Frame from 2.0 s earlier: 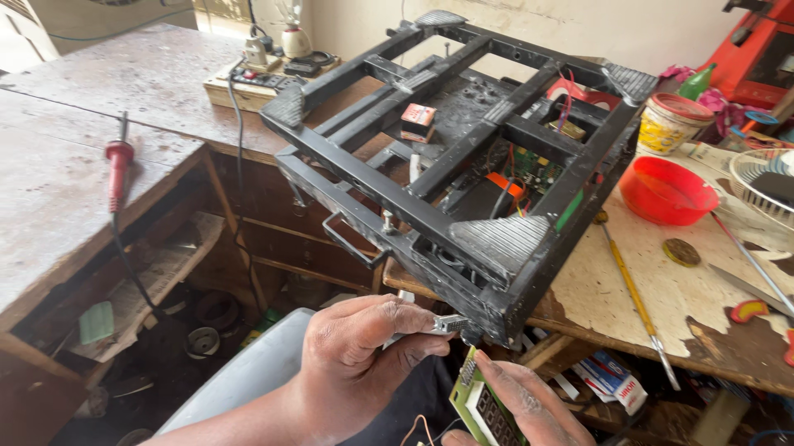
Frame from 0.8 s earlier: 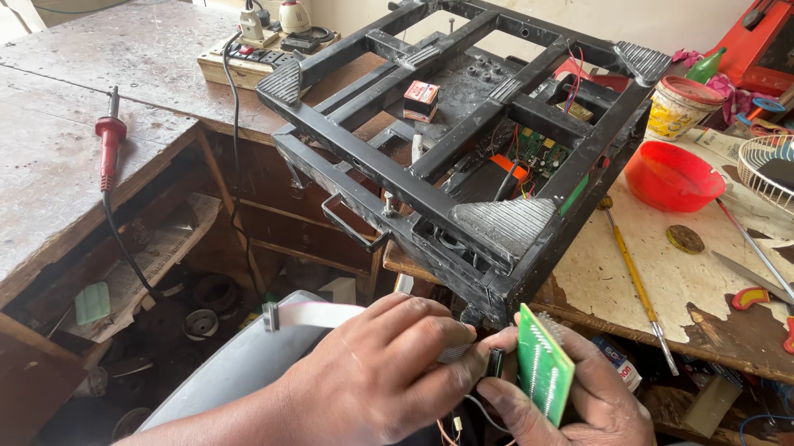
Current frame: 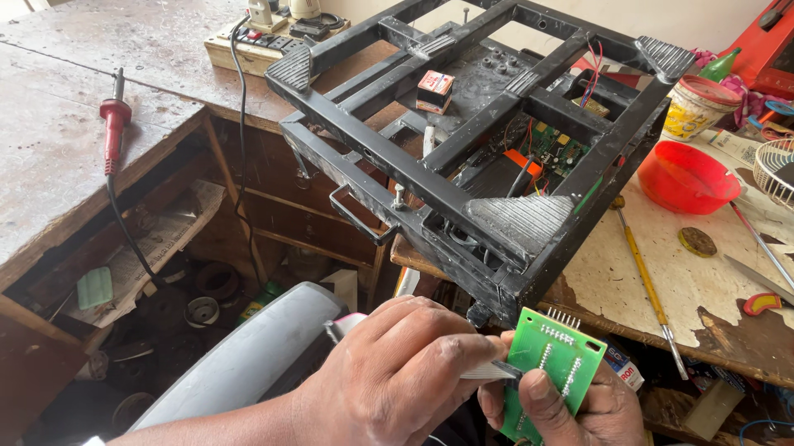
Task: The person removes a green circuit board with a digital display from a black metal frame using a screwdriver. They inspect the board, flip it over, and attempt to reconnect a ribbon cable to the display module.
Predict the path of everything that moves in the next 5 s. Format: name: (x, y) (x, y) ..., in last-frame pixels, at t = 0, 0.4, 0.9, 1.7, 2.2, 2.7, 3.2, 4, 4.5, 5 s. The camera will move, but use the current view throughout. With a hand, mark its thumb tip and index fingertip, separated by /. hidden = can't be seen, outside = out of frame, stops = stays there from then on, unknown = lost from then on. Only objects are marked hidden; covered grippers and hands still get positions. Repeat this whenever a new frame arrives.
green circuit board with digital display: (551, 378) (545, 374) (538, 370) (531, 363) (492, 371) (489, 414) stops
grey ribbon cable with black connectors: (486, 370) (474, 365) (462, 351) (476, 347) (459, 317) (451, 320) (457, 329) (462, 334) stops
left hand: (483, 387)/(501, 345) (482, 386)/(492, 349) (475, 366)/(479, 353) (471, 367)/(468, 351) (445, 326)/(467, 298) (444, 327)/(464, 298) (452, 338)/(469, 307) (460, 342)/(474, 314) (453, 343)/(481, 312) (452, 347)/(482, 314)
right hand: (532, 379)/(505, 349) (532, 362)/(509, 349) (506, 372)/(508, 345) (500, 362)/(511, 331) (467, 385)/(498, 311) (459, 437)/(493, 344) (465, 433)/(490, 350) (464, 432)/(487, 352) stops

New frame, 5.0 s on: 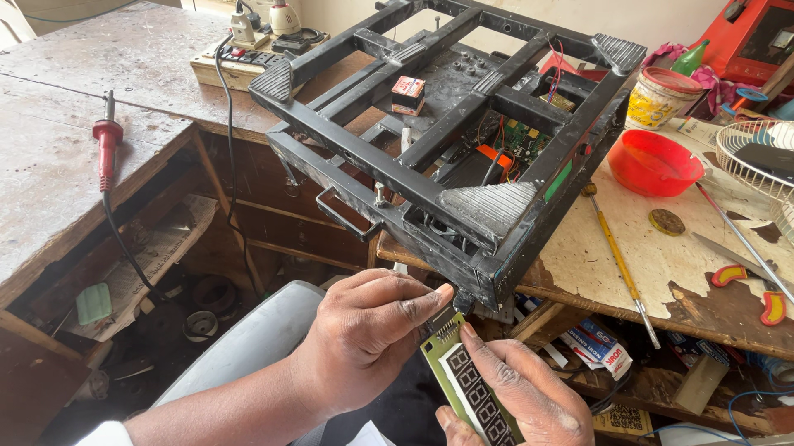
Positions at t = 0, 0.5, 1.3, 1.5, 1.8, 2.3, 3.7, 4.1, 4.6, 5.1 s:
green circuit board with digital display: (471, 390) (476, 393) (469, 369) (469, 366) (467, 355) (467, 358) (490, 335) (484, 347) stops
grey ribbon cable with black connectors: (439, 318) (443, 326) (437, 307) (437, 300) (441, 297) (440, 301) (418, 273) (422, 291) stops
left hand: (433, 327)/(455, 292) (436, 336)/(459, 302) (414, 321)/(444, 286) (407, 315)/(438, 281) (412, 310)/(440, 281) (411, 318)/(436, 284) (419, 287)/(409, 288) (421, 308)/(400, 308) stops
right hand: (450, 411)/(466, 332) (451, 413)/(466, 337) (461, 397)/(465, 327) (457, 389)/(463, 320) (460, 389)/(462, 323) (488, 367)/(472, 329) (490, 361)/(504, 315) (489, 369)/(499, 318) stops

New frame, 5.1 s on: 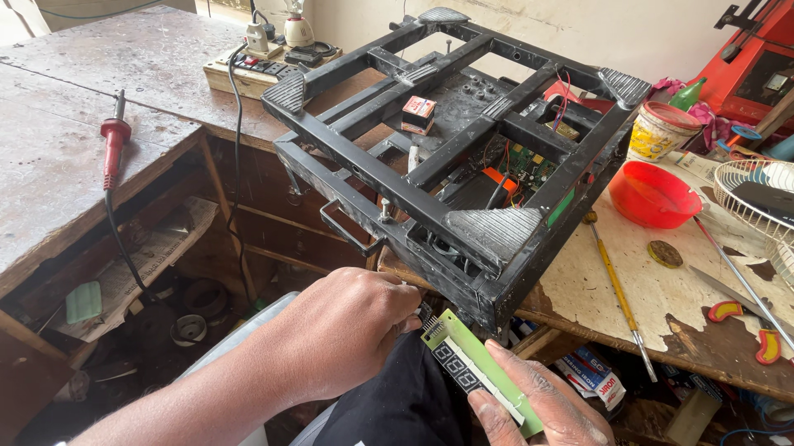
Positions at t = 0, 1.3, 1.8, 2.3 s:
green circuit board with digital display: (480, 373) (473, 377) (487, 355) (512, 335)
left hand: (414, 331)/(398, 332) (387, 341)/(410, 335) (423, 327)/(404, 325) (439, 340)/(440, 303)
right hand: (481, 393)/(495, 342) (478, 396)/(487, 346) (484, 377)/(504, 346) (525, 356)/(529, 334)

